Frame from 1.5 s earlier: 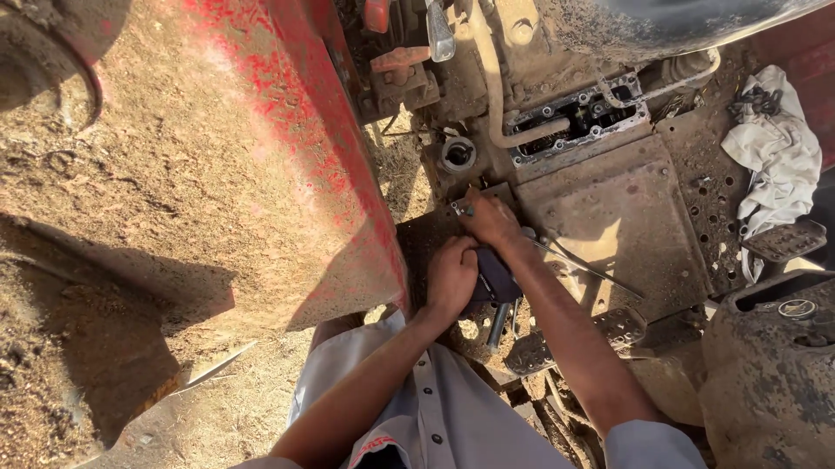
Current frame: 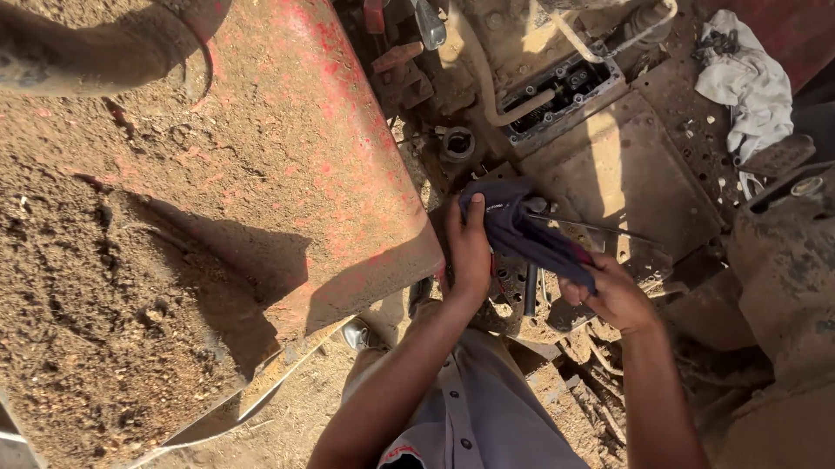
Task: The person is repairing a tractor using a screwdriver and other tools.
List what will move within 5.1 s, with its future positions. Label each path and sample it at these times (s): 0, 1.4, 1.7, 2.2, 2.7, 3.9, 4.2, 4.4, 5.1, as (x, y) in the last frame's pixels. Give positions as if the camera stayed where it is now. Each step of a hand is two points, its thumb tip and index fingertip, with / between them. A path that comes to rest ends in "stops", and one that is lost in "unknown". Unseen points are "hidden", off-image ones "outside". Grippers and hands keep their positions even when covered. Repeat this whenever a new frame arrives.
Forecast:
dark navy cloth rag: (524, 234) (432, 151) (467, 157) (476, 204) (475, 183) (478, 184) (463, 171) (474, 206) (474, 206)
long blue-handled screwdriver: (568, 221) (568, 221) (568, 221) (568, 221) (548, 218) (557, 108) (484, 108) (469, 102) (464, 131)
left hand: (475, 202)/(469, 193) (466, 186)/(465, 174) (461, 184)/(449, 181) (455, 190)/(465, 200) (463, 192)/(458, 182) (496, 203)/(465, 184) (467, 183)/(453, 172) (435, 175)/(425, 165) (407, 159)/(412, 152)
right hand: (563, 269)/(562, 278) (437, 158)/(449, 164) (473, 164)/(472, 172) (511, 177)/(508, 179) (490, 198)/(486, 188) (566, 63)/(570, 52) (478, 80)/(472, 84) (460, 67)/(456, 78) (447, 93)/(439, 101)

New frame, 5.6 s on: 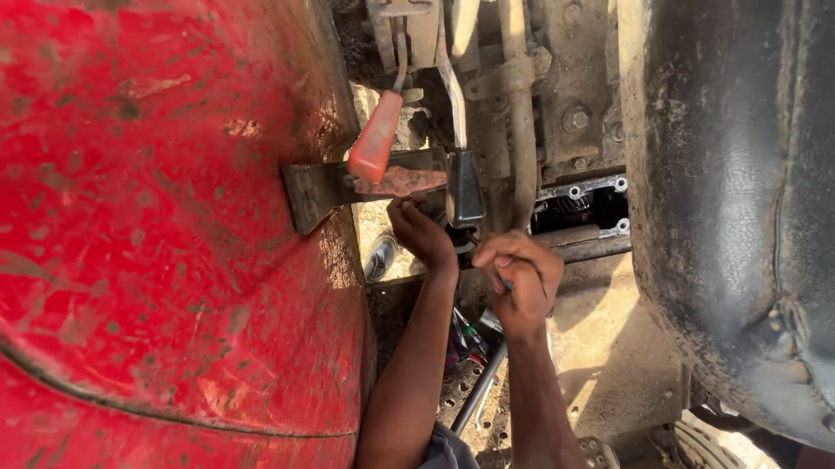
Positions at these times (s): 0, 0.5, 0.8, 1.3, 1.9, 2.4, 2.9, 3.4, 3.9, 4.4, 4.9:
long blue-handled screwdriver: (502, 264) (496, 259) (525, 246) (507, 285) (492, 309) (476, 300) (521, 290) (480, 299) (474, 287) (537, 371) outside
left hand: (400, 207)/(415, 201) (405, 206)/(420, 199) (406, 211)/(420, 201) (411, 209)/(424, 199) (420, 206)/(434, 197) (413, 207)/(426, 196) (415, 207)/(426, 194) (414, 204)/(419, 189) (421, 220)/(432, 201) (409, 228)/(419, 211) (458, 363)/(455, 346)
right hand: (505, 261)/(482, 256) (504, 259)/(488, 261) (535, 230)/(509, 234) (539, 312)/(521, 318) (511, 367)/(498, 365) (508, 296)/(496, 300) (544, 294)/(534, 294) (524, 307)/(503, 307) (494, 297)/(478, 290) outside outside

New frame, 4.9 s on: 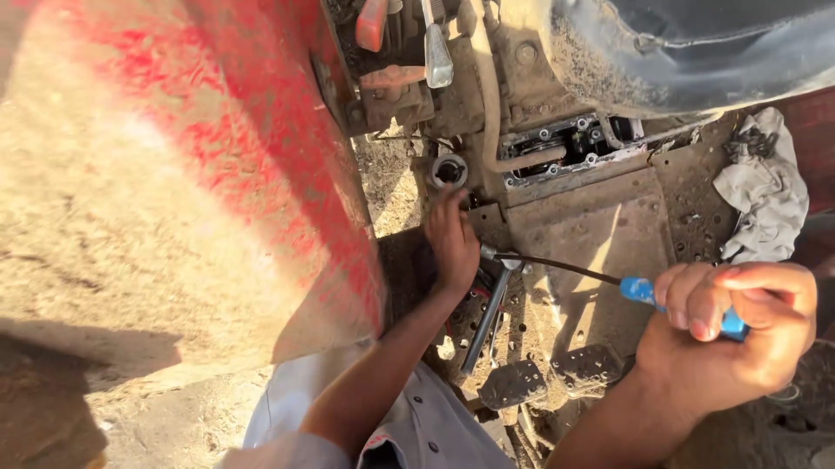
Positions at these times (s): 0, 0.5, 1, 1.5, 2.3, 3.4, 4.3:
dark navy cloth rag: (428, 267) (495, 278) (466, 280) (446, 257) stops
long blue-handled screwdriver: (633, 288) (615, 350) (691, 354) (652, 226) (631, 194) (583, 173) (583, 171)
left hand: (449, 215)/(443, 192) (479, 283)/(498, 261) (467, 294)/(470, 261) (494, 269)/(494, 239) (527, 232)/(529, 218) (671, 176)/(672, 189) (674, 159)/(671, 158)
right hand: (766, 299)/(733, 308) (743, 364)/(714, 364) outside/(834, 398) (749, 247)/(735, 233) (709, 204)/(685, 198) (641, 184)/(620, 204) (645, 179)/(626, 186)

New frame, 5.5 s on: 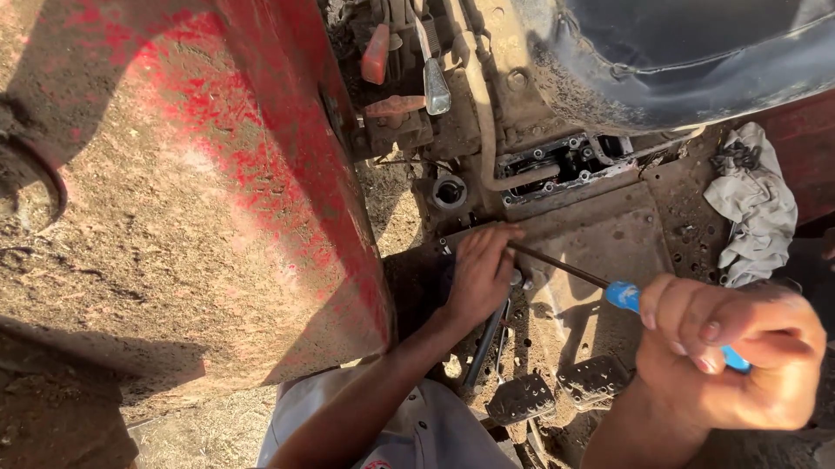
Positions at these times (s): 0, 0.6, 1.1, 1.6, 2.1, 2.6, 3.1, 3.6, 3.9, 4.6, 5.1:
long blue-handled screwdriver: (620, 294) (500, 205) (431, 176) (468, 186) (463, 126) (464, 164) (444, 113) (454, 140) (446, 113) (462, 129) (450, 129)
left hand: (509, 252)/(515, 229) (451, 245)/(459, 234) (462, 234)/(459, 227) (451, 219)/(449, 201) (456, 218)/(458, 203) (461, 210)/(464, 200) (466, 193)/(471, 192) (466, 201)/(474, 196) (470, 204)/(479, 200) (481, 207)/(491, 204) (495, 219)/(496, 220)
right hand: (758, 342)/(721, 347) (543, 229)/(524, 230) (419, 176)/(409, 187) (486, 198)/(471, 207) (479, 106)/(464, 111) (488, 158)/(475, 159) (440, 109)/(440, 90) (464, 125)/(461, 140) (454, 80)/(455, 106) (478, 103)/(474, 130) (439, 111)/(435, 137)

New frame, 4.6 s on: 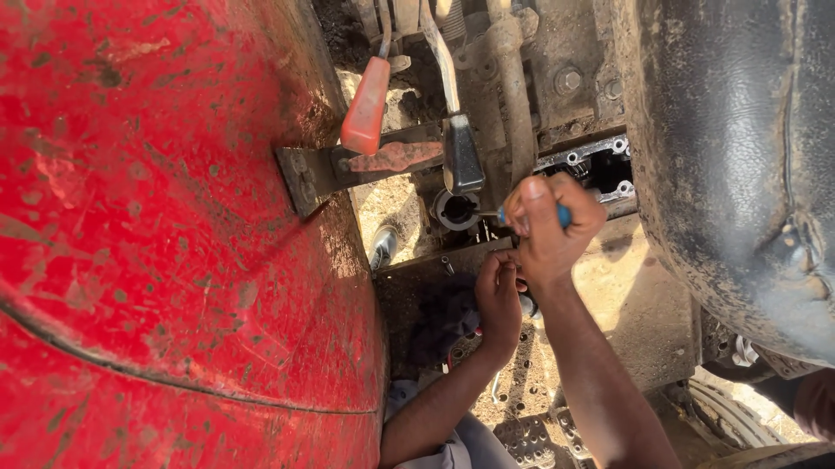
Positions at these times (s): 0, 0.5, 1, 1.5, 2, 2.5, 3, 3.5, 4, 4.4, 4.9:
long blue-handled screwdriver: (510, 216) (492, 212) (513, 250) (500, 223) (504, 258) (528, 304) hidden hidden hidden hidden (603, 249)
left hand: (510, 264)/(523, 260) (527, 279)/(527, 277) (519, 278)/(523, 268) (512, 278)/(516, 275) (506, 281)/(515, 276) (491, 302)/(483, 276) (644, 229)/(605, 206) (587, 231)/(580, 200) (562, 244)/(578, 206) (584, 229)/(578, 204) (648, 228)/(593, 212)
right hand: (541, 185)/(527, 214) (477, 189)/(467, 217) (491, 222)/(490, 263) (500, 220)/(501, 254) (496, 244)/(499, 284) (540, 256)/(534, 288) (614, 212)/(572, 203) (572, 202)/(567, 179) (581, 230)/(568, 190) (576, 248)/(568, 214) (608, 224)/(586, 232)

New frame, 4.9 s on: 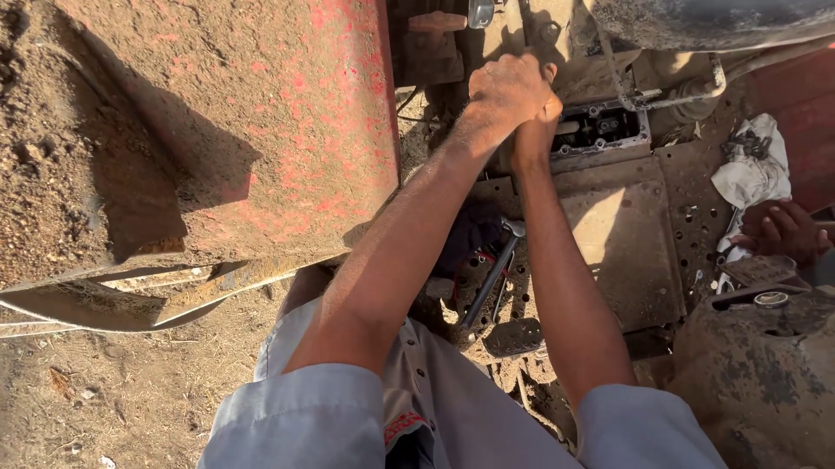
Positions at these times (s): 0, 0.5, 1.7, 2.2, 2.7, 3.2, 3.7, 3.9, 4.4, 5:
long blue-handled screwdriver: (528, 104) (550, 152) (516, 83) (521, 76) (505, 58) (503, 78) (517, 86) (520, 81) (537, 79) (518, 108)
left hand: (551, 71)/(523, 81) (491, 178)/(502, 168) (513, 172)/(514, 156) (511, 169)/(517, 156) (511, 168)/(517, 158) (511, 161)/(520, 153) (515, 164)/(524, 160) (519, 161)/(526, 164) (521, 167)/(530, 158) (514, 171)/(522, 165)
right hand: (530, 79)/(516, 90) (613, 105)/(598, 150) (537, 51)/(535, 85) (546, 46)/(542, 81) (508, 19)/(510, 20) (506, 62)/(501, 76) (511, 76)/(509, 86) (507, 74)/(512, 71) (551, 67)/(555, 69) (534, 90)/(528, 126)

